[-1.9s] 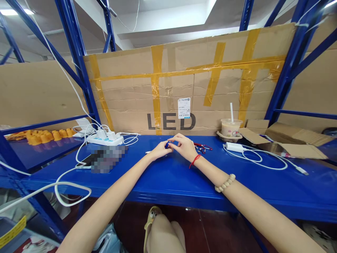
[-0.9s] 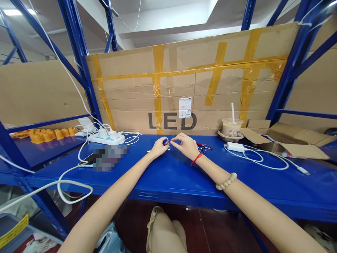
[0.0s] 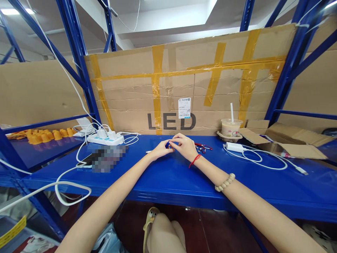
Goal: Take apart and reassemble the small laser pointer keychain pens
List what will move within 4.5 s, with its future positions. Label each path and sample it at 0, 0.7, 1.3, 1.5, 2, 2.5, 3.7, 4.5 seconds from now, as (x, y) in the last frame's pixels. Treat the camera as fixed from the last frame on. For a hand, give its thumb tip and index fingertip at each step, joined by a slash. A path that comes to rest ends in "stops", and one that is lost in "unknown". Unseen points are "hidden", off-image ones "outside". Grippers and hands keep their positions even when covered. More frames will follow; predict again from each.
blue laser pointer barrel: (167, 145) (163, 143) (165, 144) (164, 144) (163, 140) stops
left hand: (174, 150)/(176, 144) (167, 146)/(166, 145) (167, 147)/(166, 146) (167, 147)/(166, 146) (169, 144)/(165, 142) (169, 143)/(164, 141) (174, 144)/(166, 143) (172, 142)/(165, 142)
right hand: (171, 142)/(169, 142) (173, 139)/(171, 139) (174, 140)/(171, 140) (173, 140)/(171, 140) (173, 145)/(171, 146) (172, 150)/(171, 148) (165, 152)/(168, 155) (171, 143)/(169, 143)

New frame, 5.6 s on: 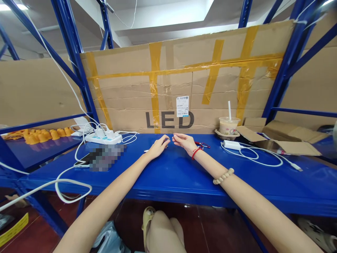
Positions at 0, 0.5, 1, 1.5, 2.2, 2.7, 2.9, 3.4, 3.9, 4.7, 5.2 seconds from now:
silver end cap with keychain clasp: (173, 139) (172, 138) (172, 141) (172, 140) (173, 140) (173, 146) (174, 145) (172, 144) (173, 145) (172, 147) (173, 144)
right hand: (174, 137)/(173, 134) (171, 138)/(171, 137) (172, 138)/(172, 138) (172, 138)/(172, 137) (173, 138)/(172, 137) (172, 144)/(173, 146) (171, 143)/(173, 145) (171, 142)/(171, 140) (173, 144)/(175, 143) (172, 145)/(177, 145) (171, 141)/(175, 144)

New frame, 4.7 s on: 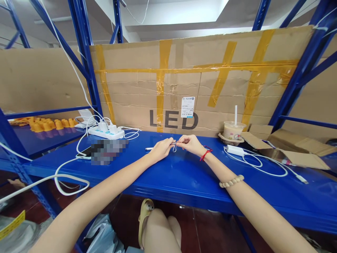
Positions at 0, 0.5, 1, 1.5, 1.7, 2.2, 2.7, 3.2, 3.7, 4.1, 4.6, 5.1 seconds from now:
silver end cap with keychain clasp: (175, 147) (176, 144) (174, 144) (174, 141) (175, 142) (174, 143) (174, 139) (176, 137) (174, 140) stops
right hand: (175, 145)/(179, 145) (174, 141)/(177, 144) (174, 141)/(175, 144) (176, 141)/(175, 139) (175, 141)/(175, 140) (176, 140)/(176, 143) (174, 142)/(178, 144) (175, 139)/(177, 143) (174, 142)/(177, 141) (175, 141)/(174, 140) (174, 142)/(176, 144) (173, 142)/(174, 144)

